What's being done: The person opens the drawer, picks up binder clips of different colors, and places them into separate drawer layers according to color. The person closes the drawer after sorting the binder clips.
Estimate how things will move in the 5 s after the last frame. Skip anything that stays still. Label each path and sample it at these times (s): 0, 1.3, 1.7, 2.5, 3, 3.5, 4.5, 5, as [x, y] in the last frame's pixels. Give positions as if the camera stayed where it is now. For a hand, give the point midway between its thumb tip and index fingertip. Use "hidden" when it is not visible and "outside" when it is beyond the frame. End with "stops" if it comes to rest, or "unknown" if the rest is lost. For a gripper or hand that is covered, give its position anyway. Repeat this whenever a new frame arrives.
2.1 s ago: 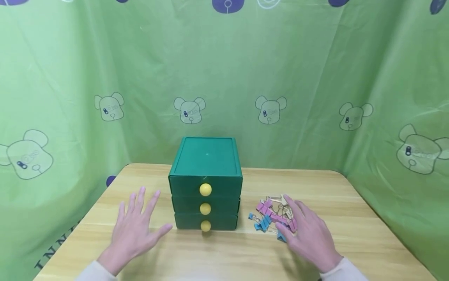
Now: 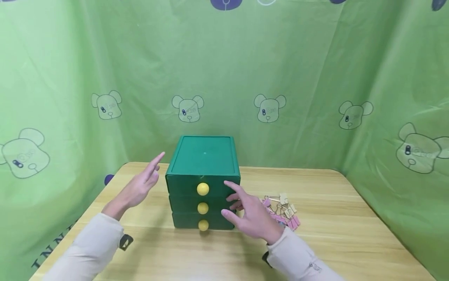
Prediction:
green top drawer with yellow knob: [203, 183] [203, 183] [203, 185] [202, 190] [202, 196] [201, 200] stops
left hand: [174, 161] [189, 159] [188, 160] unknown
right hand: [233, 195] [212, 195] [212, 195] [211, 204] [211, 214] [211, 223] [214, 224] [221, 239]

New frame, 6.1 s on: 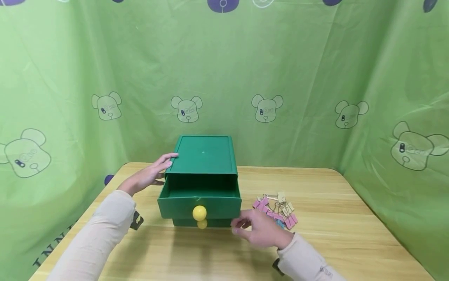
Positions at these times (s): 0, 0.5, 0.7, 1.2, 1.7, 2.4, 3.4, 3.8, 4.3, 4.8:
large blue binder clip: hidden hidden hidden hidden [258, 223] [258, 222] [258, 216] [258, 211] [257, 203] [256, 198]
right hand: [242, 228] [253, 206] [255, 209] [263, 218] [268, 224] [269, 223] [266, 215] [266, 210] [264, 204] [262, 198]

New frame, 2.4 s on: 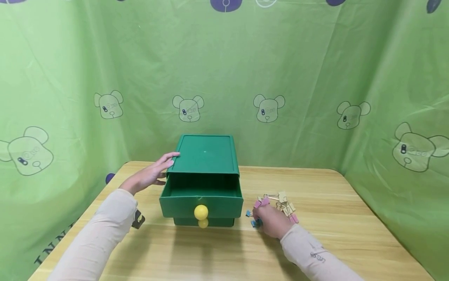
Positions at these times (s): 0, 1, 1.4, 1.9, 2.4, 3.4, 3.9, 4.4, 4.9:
large blue binder clip: [259, 222] [259, 215] [260, 210] [259, 203] [257, 198] [256, 183] [254, 177] [249, 173] [242, 173]
right hand: [270, 222] [267, 215] [267, 210] [265, 203] [264, 198] [262, 185] [260, 179] [255, 175] [248, 176]

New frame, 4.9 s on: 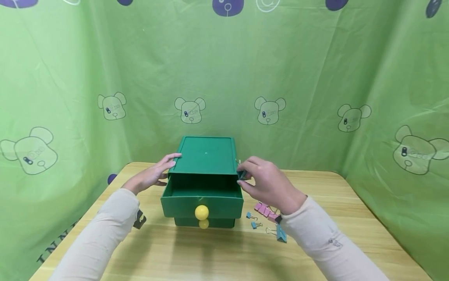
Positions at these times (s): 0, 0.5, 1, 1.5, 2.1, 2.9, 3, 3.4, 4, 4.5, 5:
large blue binder clip: [242, 174] [233, 177] [229, 180] [229, 184] [228, 185] [229, 186] [227, 187] [231, 195] stops
right hand: [249, 177] [240, 180] [236, 184] [235, 187] [236, 188] [237, 190] [237, 189] [240, 186] [251, 181] [259, 181] [268, 190]

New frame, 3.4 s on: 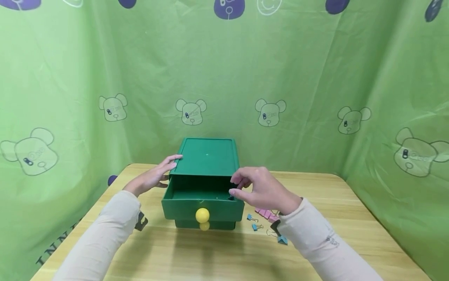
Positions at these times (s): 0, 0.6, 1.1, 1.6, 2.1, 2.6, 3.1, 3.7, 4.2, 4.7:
right hand: [242, 188] [252, 183] [260, 183] [269, 191] [275, 196] [280, 203] [284, 211] [286, 222] [287, 231] [287, 232]

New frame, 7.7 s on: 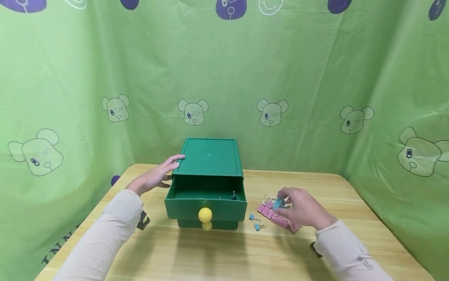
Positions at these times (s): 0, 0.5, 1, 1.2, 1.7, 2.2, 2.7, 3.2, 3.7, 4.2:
large blue binder clip: [279, 204] [277, 194] [278, 185] [277, 182] [271, 179] [264, 176] [259, 174] [253, 173] [244, 174] [235, 179]
right hand: [286, 205] [284, 195] [286, 187] [285, 183] [280, 180] [274, 178] [269, 176] [262, 176] [254, 177] [243, 181]

